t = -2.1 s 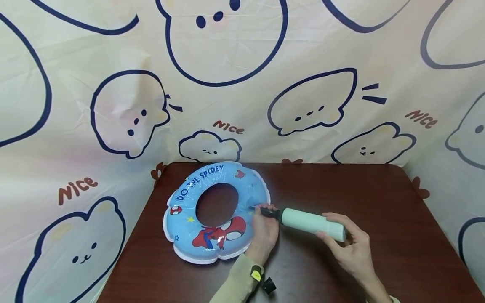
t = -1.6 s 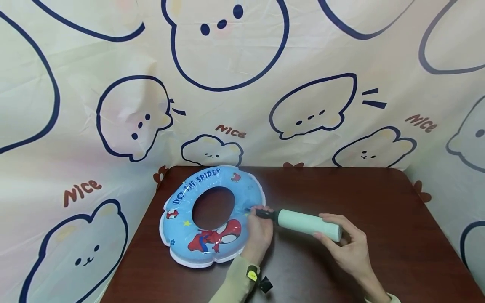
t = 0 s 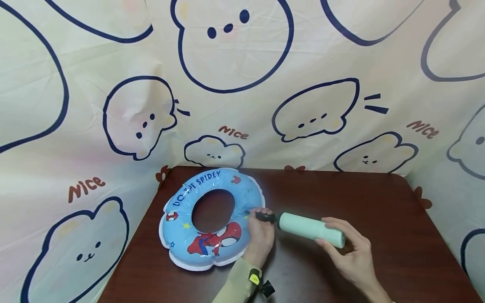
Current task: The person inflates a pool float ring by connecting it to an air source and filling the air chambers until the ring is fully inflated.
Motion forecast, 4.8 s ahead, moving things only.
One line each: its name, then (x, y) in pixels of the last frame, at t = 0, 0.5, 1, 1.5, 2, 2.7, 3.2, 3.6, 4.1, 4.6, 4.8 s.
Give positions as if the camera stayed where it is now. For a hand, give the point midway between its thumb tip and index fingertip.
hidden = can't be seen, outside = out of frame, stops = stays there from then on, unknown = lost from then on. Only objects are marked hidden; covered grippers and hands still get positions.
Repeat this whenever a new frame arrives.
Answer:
mint green hand air pump: (305, 227) (296, 224) (314, 235) (344, 238) (312, 225) (300, 222) (316, 230) (329, 235) (356, 236) (316, 223) (308, 221)
right hand: (317, 234) (308, 232) (333, 246) (367, 247) (329, 232) (312, 227) (334, 239) (351, 245) (389, 238) (336, 224) (327, 222)

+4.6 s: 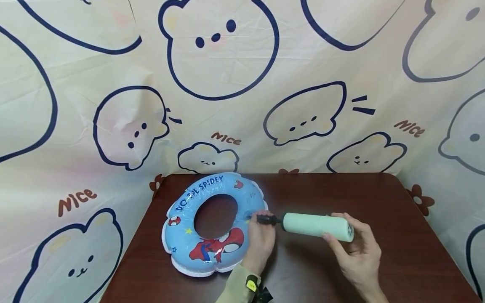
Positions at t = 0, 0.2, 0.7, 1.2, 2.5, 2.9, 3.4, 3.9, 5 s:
mint green hand air pump: (311, 225) (303, 223) (297, 224) (314, 231) (313, 222) (301, 221) (307, 225) (323, 227) (298, 225)
right hand: (330, 225) (320, 224) (315, 227) (338, 236) (334, 221) (319, 221) (329, 226) (350, 229) (320, 227)

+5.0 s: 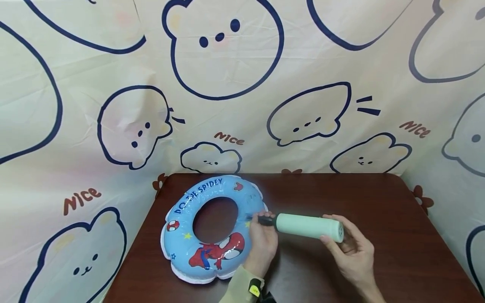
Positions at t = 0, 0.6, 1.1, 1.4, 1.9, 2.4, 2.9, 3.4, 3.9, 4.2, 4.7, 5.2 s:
mint green hand air pump: (302, 226) (313, 228) (324, 231) (333, 232) (353, 235) (316, 225) (304, 224) (307, 226) (324, 230) (335, 233) (349, 232) (311, 224)
right hand: (324, 228) (337, 232) (355, 235) (366, 235) (393, 235) (343, 226) (323, 225) (330, 227) (352, 234) (368, 236) (381, 233) (333, 223)

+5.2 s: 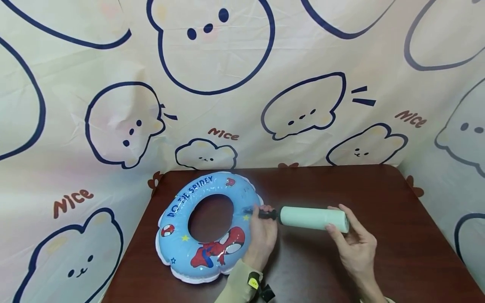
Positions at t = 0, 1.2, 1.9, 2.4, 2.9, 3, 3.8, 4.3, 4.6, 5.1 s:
mint green hand air pump: (307, 218) (325, 225) (332, 226) (307, 223) (302, 224) (303, 224) (327, 235) (355, 240) (332, 232) (306, 225)
right hand: (329, 217) (359, 228) (365, 229) (330, 225) (323, 231) (327, 231) (359, 243) (399, 240) (367, 238) (329, 230)

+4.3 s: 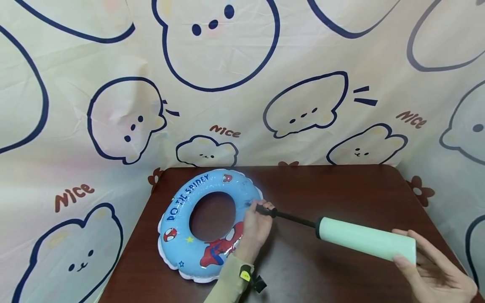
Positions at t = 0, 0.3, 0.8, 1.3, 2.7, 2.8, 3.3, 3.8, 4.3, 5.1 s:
mint green hand air pump: (355, 238) (333, 230) (307, 222) (298, 221) (345, 234) (338, 232) (304, 222) (304, 221) (323, 231) (358, 239)
right hand: (399, 238) (368, 236) (330, 228) (319, 229) (380, 240) (370, 239) (324, 229) (326, 230) (352, 243) (392, 243)

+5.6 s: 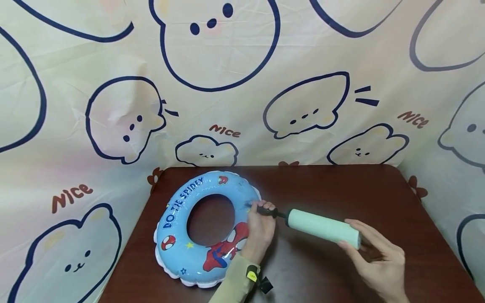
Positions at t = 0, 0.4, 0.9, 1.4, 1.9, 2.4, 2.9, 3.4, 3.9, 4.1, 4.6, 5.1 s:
mint green hand air pump: (315, 226) (301, 221) (306, 223) (323, 231) (349, 240) (330, 234) (305, 226) (295, 223) (309, 228) (317, 232) (335, 240) (344, 239)
right hand: (340, 232) (321, 227) (329, 231) (355, 243) (386, 248) (360, 241) (326, 235) (313, 233) (334, 239) (344, 243) (367, 249) (371, 244)

